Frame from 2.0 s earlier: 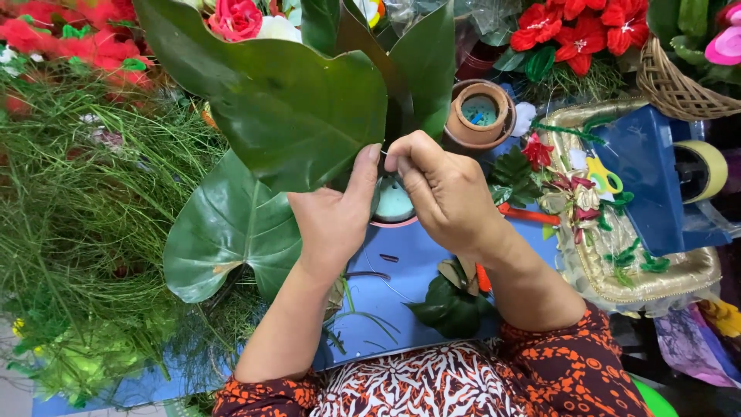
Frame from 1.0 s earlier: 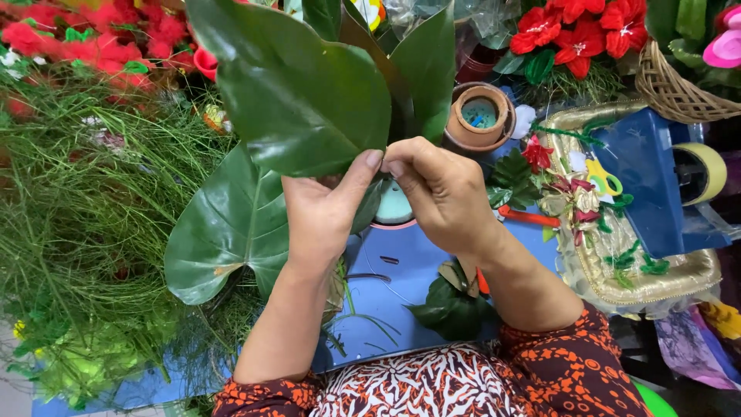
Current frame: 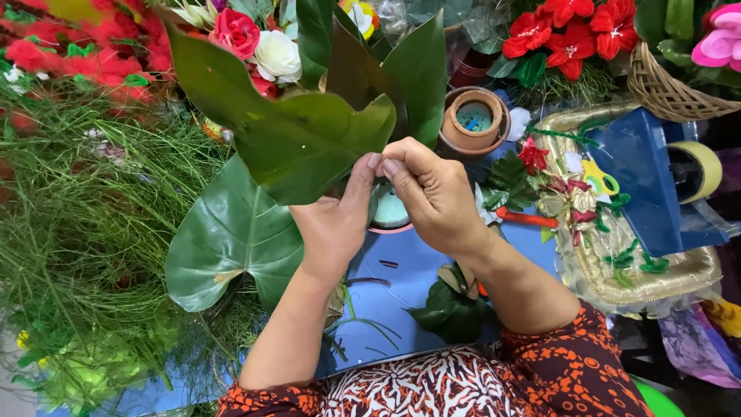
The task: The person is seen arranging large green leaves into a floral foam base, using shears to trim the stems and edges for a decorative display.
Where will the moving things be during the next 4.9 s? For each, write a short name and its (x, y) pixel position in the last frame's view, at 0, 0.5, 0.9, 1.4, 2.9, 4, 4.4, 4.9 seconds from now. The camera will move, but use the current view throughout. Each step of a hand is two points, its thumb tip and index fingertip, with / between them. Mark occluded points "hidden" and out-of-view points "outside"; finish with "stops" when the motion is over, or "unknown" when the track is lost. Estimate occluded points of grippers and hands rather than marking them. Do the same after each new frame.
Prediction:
large glossy green leaf: (295, 133) (291, 121) (304, 112) (273, 90) (283, 86) (284, 84) (287, 87) (278, 88)
left hand: (367, 154)/(365, 155) (368, 154)/(363, 155) (374, 151)/(369, 149) (329, 137)/(321, 125) (353, 147)/(333, 131) (358, 148)/(339, 131) (357, 148)/(346, 137) (350, 145)/(336, 130)
right hand: (389, 160)/(373, 175) (390, 158)/(375, 170) (387, 160)/(374, 170) (378, 164)/(362, 172) (378, 166)/(358, 175) (376, 163)/(360, 177) (378, 160)/(362, 175) (372, 157)/(358, 165)

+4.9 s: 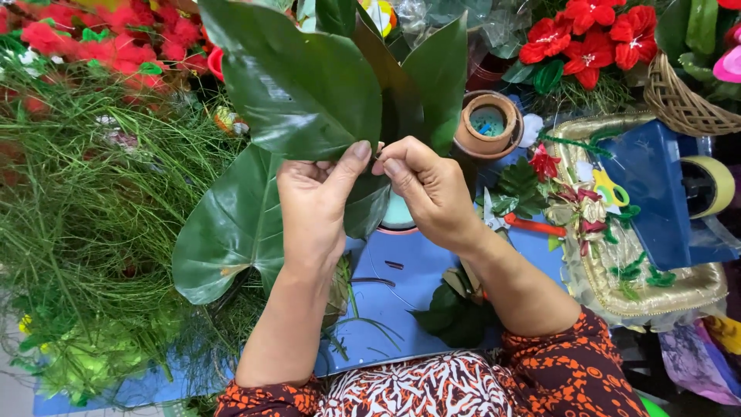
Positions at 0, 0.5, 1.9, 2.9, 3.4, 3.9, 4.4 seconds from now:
large glossy green leaf: (299, 83) (292, 94) (306, 79) (302, 77) (305, 75) (313, 77) (323, 77)
left hand: (368, 144)/(354, 129) (374, 146)/(370, 135) (359, 143)/(371, 155) (366, 142)/(371, 147) (364, 139)/(371, 143) (368, 146)/(373, 151) (369, 144)/(374, 157)

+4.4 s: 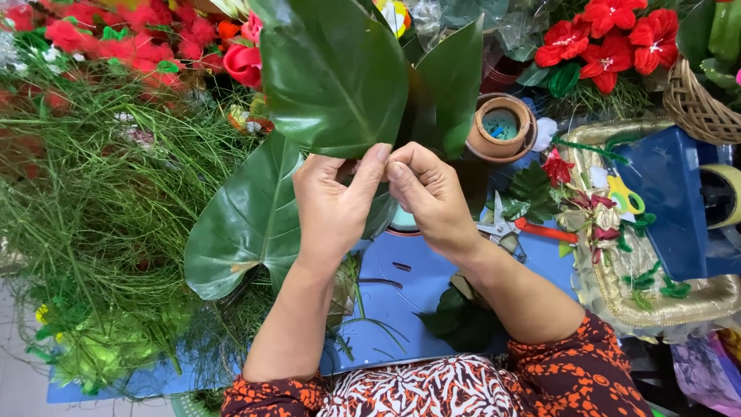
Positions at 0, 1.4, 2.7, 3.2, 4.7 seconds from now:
large glossy green leaf: (333, 79) (318, 71) (354, 72) (312, 70) (304, 74)
left hand: (378, 146)/(382, 159) (370, 142)/(373, 145) (385, 154)/(383, 145) (365, 144)/(361, 137) (350, 139)/(368, 148)
right hand: (393, 162)/(383, 176) (395, 164)/(382, 168) (405, 156)/(400, 168) (394, 166)/(379, 173) (389, 163)/(384, 162)

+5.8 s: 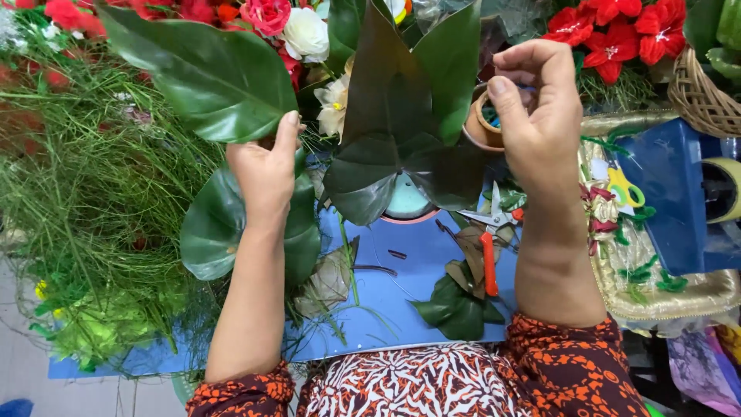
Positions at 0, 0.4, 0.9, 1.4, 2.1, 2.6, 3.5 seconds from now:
large glossy green leaf: (214, 79) (269, 75) (300, 76) (310, 79) (303, 93) (304, 125) (309, 130)
left hand: (293, 114)/(292, 120) (328, 122)/(316, 147) (343, 130)/(339, 126) (345, 139)/(342, 122) (360, 140)/(354, 119) (364, 168)/(354, 160) (368, 166)/(359, 160)
right hand: (499, 80)/(507, 60) (432, 117)/(455, 48) (435, 113)/(428, 89) (475, 162)/(440, 100) (437, 213)/(431, 125) (431, 217)/(430, 124) (423, 229)/(436, 127)

